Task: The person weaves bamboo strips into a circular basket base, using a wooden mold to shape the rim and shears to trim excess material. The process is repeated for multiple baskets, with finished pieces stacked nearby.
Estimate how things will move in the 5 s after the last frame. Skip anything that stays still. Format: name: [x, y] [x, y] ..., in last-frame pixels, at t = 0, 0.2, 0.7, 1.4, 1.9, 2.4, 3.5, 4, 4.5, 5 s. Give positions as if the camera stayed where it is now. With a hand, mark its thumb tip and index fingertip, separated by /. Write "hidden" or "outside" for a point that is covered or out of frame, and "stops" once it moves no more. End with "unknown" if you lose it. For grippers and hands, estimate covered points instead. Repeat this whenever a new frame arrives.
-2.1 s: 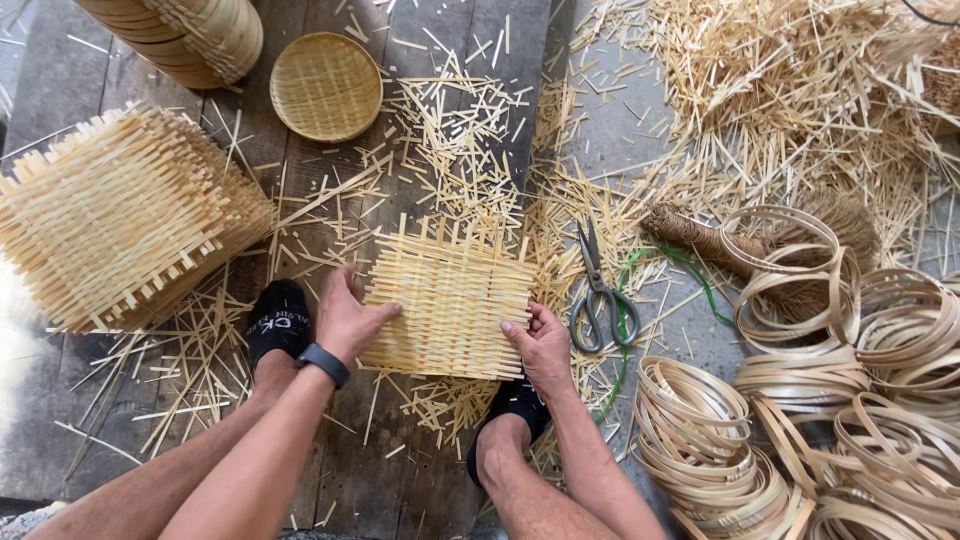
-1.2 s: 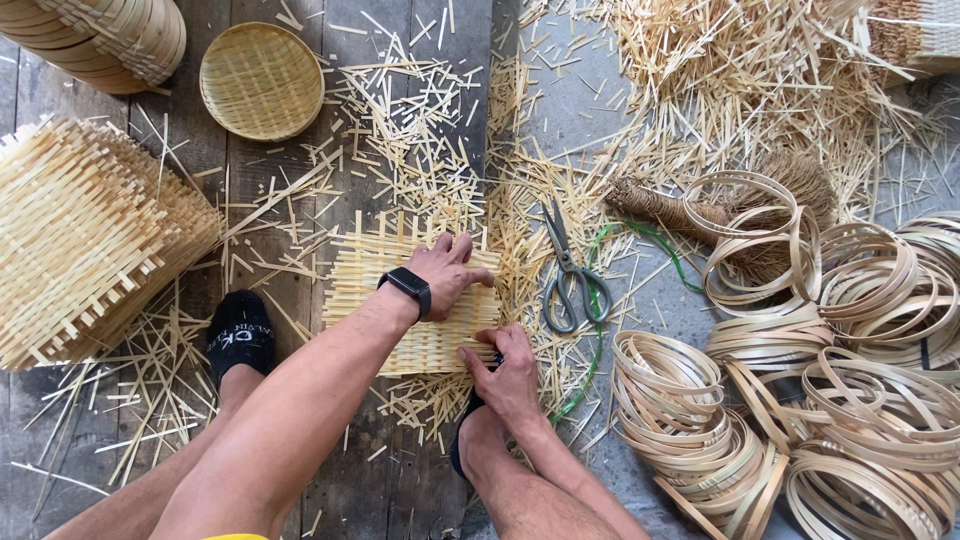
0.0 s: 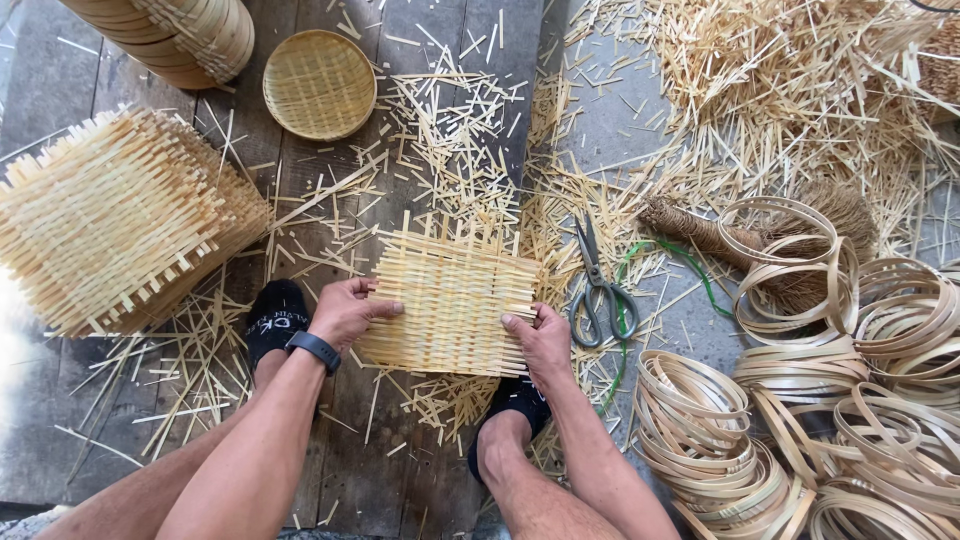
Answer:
bamboo hoop: hidden hidden hidden [725, 359] [598, 354] [494, 505] [464, 373] [467, 352] [464, 333] [457, 306]
left hand: [397, 308]/[387, 289] [395, 307]/[383, 286] [396, 286]/[348, 248] [387, 281]/[365, 253] [554, 380]/[564, 342] [450, 314]/[431, 409] [413, 284]/[409, 309] [398, 288]/[400, 310] [390, 274]/[392, 306] [403, 286]/[400, 276]
right hand: [504, 318]/[511, 307] [504, 318]/[510, 306] [621, 329]/[639, 317] [691, 380]/[702, 373] [627, 378]/[627, 340] [452, 428]/[457, 419] [559, 316]/[540, 368] [565, 300]/[561, 355] [560, 284]/[532, 305] [512, 301]/[520, 289]

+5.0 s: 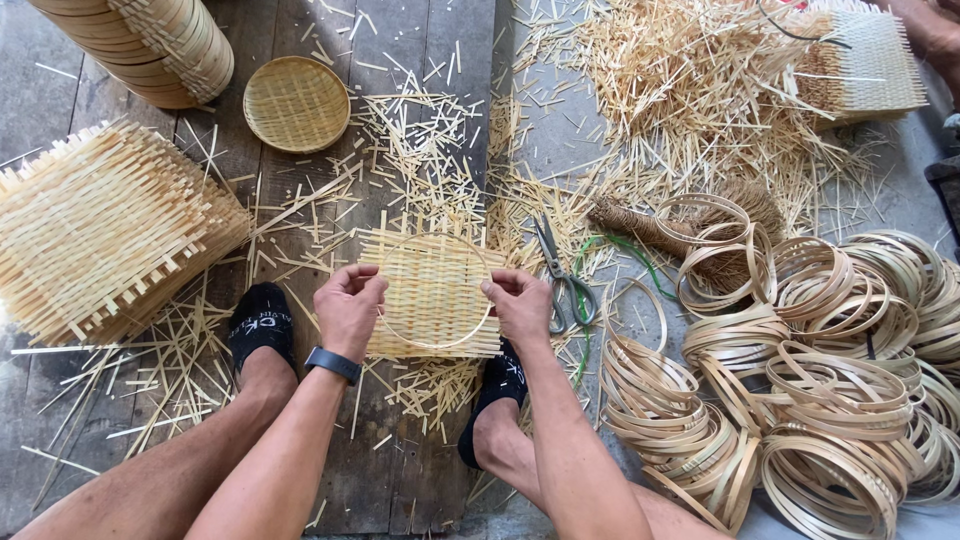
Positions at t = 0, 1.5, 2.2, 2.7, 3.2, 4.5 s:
left hand: [383, 275]/[379, 267] [427, 285]/[426, 234] [423, 288]/[434, 240] [435, 242]/[435, 241] [437, 245]/[437, 244] [386, 262]/[384, 279]
right hand: [483, 283]/[489, 274] [478, 290]/[483, 283] [476, 290]/[479, 283] [421, 328]/[420, 356] [423, 335]/[426, 363] [401, 244]/[423, 249]

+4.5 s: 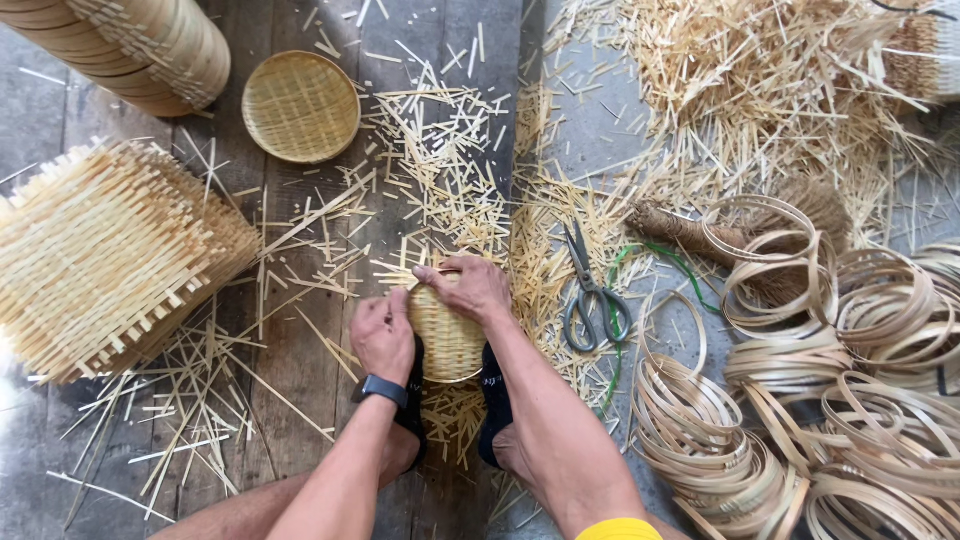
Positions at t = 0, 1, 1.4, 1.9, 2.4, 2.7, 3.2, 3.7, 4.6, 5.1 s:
woven bamboo mat: [446, 322] [461, 352] [428, 331] [437, 316] [441, 327] [443, 329] [454, 333] [455, 336] [448, 335] [445, 331]
bamboo hoop: [447, 326] [461, 347] [428, 334] [437, 319] [441, 331] [443, 332] [454, 336] [455, 338] [448, 337] [445, 332]
round wooden mold: hidden hidden [428, 335] [439, 320] [443, 333] [446, 334] [457, 337] [458, 339] [452, 336] [447, 334]
metal shears: [588, 288] [588, 288] [590, 293] [581, 313] [517, 330] [532, 332] [535, 325] [523, 321] stops
left hand: [402, 292]/[401, 307] [469, 336]/[475, 300] [419, 393]/[424, 378] [456, 356]/[429, 290] [483, 346]/[430, 297] [481, 359]/[444, 300] [482, 376]/[470, 308] [467, 389]/[481, 323] [455, 369]/[466, 306] [480, 353]/[452, 303]
right hand: [417, 274]/[442, 272] [687, 357]/[707, 351] [584, 341]/[607, 321] [572, 359]/[578, 341] [523, 354]/[551, 341] [550, 338]/[564, 338] [548, 333]/[567, 327] [539, 338]/[557, 323] [546, 333]/[563, 321] [534, 332]/[555, 321]

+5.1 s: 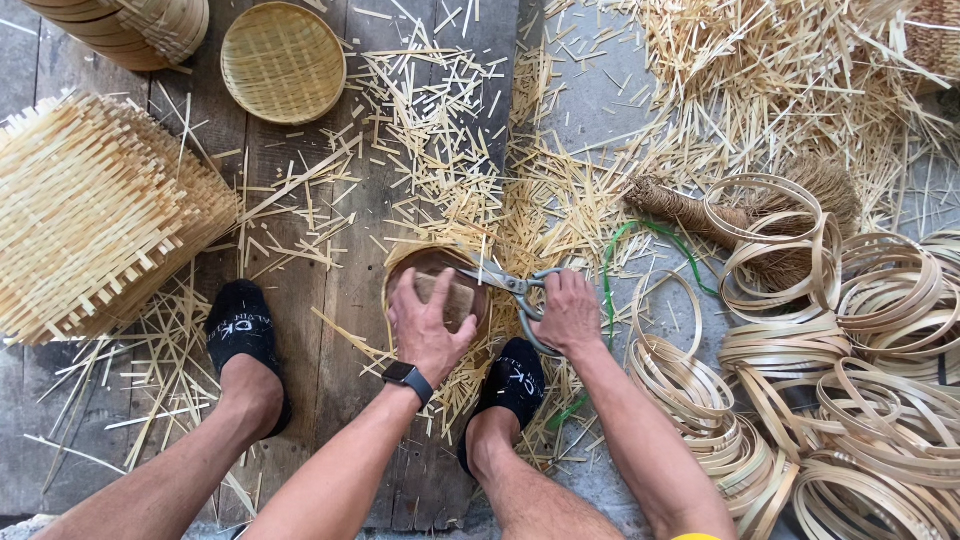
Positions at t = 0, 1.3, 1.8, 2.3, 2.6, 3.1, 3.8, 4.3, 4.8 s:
bamboo hoop: [437, 297] [440, 303] [441, 307] [449, 309] [441, 298] [447, 304] [463, 319] [464, 320] [464, 306]
round wooden mold: [438, 299] [441, 305] [443, 308] [450, 311] [441, 299] [445, 307] [461, 324] [462, 321] [462, 307]
metal shears: [519, 287] [526, 296] [522, 296] [558, 289] [589, 359] [595, 265] [583, 265] stops
left hand: [471, 320]/[445, 268] [465, 331]/[433, 264] [450, 348]/[463, 281] [453, 350]/[474, 291] [475, 322]/[436, 264] [441, 248]/[425, 240] [460, 250]/[450, 265] [422, 302]/[411, 298] [436, 335]/[440, 332]
right hand: [529, 303]/[552, 293] [542, 306]/[559, 298] [538, 312]/[558, 300] [567, 320]/[589, 322] [587, 381]/[596, 369] [579, 297]/[611, 300] [505, 309]/[505, 311] [505, 329]/[505, 328] [496, 331]/[491, 331]

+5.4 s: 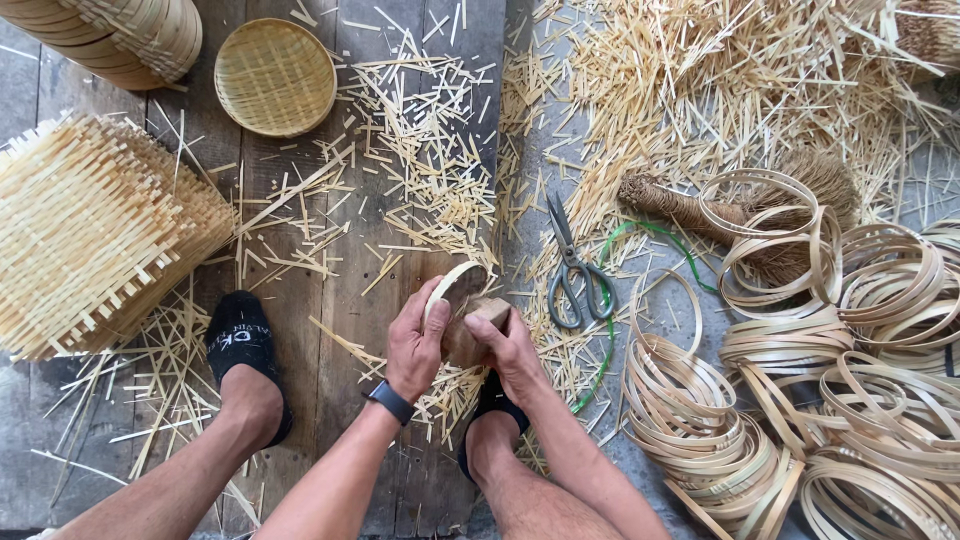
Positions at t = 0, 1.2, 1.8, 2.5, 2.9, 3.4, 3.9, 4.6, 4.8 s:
woven bamboo mat: [456, 295] [409, 252] [271, 56] [268, 65] stops
bamboo hoop: [456, 293] [409, 252] [271, 56] [268, 65] stops
round wooden mold: [473, 324] [499, 351] [512, 360] [471, 327] [447, 298] [444, 294] hidden hidden hidden
woven bamboo mat: [70, 233] [70, 233] [70, 233] [70, 233] [70, 233] [50, 225] [421, 283] [425, 297] [427, 295]
left hand: [443, 303]/[441, 276] [413, 313]/[427, 294] [290, 125]/[304, 110] [440, 272]/[440, 272] [319, 262]/[287, 217] [92, 269]/[101, 254] [416, 367]/[447, 346] [370, 302]/[343, 279] [379, 297]/[352, 271]
right hand: [475, 320]/[482, 301] [530, 360]/[523, 325] [539, 362]/[537, 333] [511, 325]/[475, 297] [478, 313]/[472, 316] [496, 332]/[484, 335] [510, 305]/[501, 298] [482, 312]/[490, 297] [523, 301]/[532, 287]

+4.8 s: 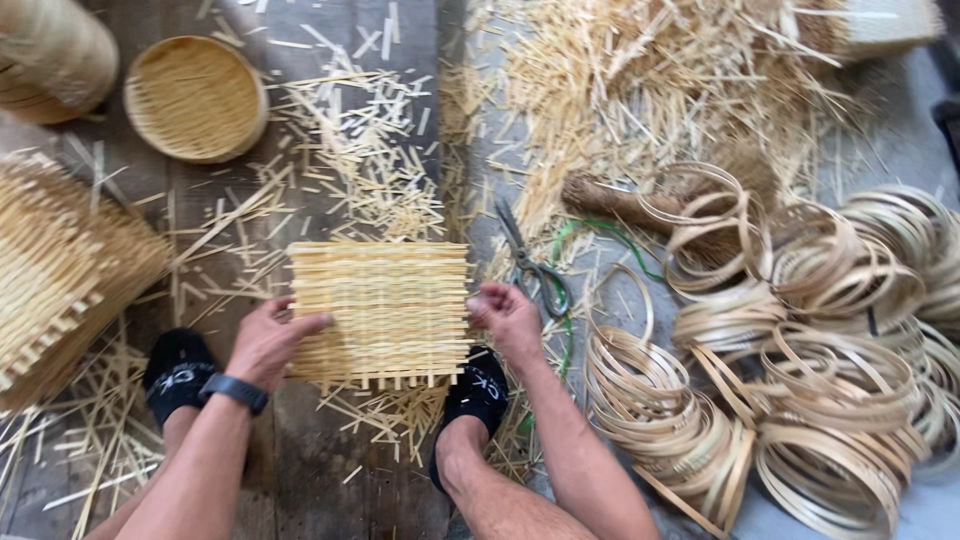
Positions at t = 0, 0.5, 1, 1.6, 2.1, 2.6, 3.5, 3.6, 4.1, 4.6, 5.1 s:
woven bamboo mat: [379, 312] [389, 312] [389, 312] [389, 312] [389, 312] [389, 312] [389, 312] [389, 312] [401, 289] [407, 280] [397, 281]
bamboo hoop: hidden [577, 270] outside [448, 472] [393, 409] [387, 324] [397, 305] [398, 305] [405, 296] stops
left hand: [327, 318]/[298, 297] [355, 295]/[335, 264] [430, 352]/[449, 387] [372, 307]/[404, 359] [351, 299]/[340, 334] [327, 289]/[326, 284] [341, 296]/[334, 280] [343, 284]/[354, 254] [448, 262]/[466, 243] [423, 278]/[479, 243] [421, 277]/[478, 246]
right hand: [473, 305]/[480, 290] [587, 308]/[581, 301] [475, 399]/[476, 383] [434, 362]/[447, 313] [488, 296]/[492, 340] [463, 298]/[471, 289] [455, 291]/[465, 280] [458, 289]/[470, 289] [466, 323]/[482, 320] [459, 328]/[481, 324] [456, 329]/[477, 316]

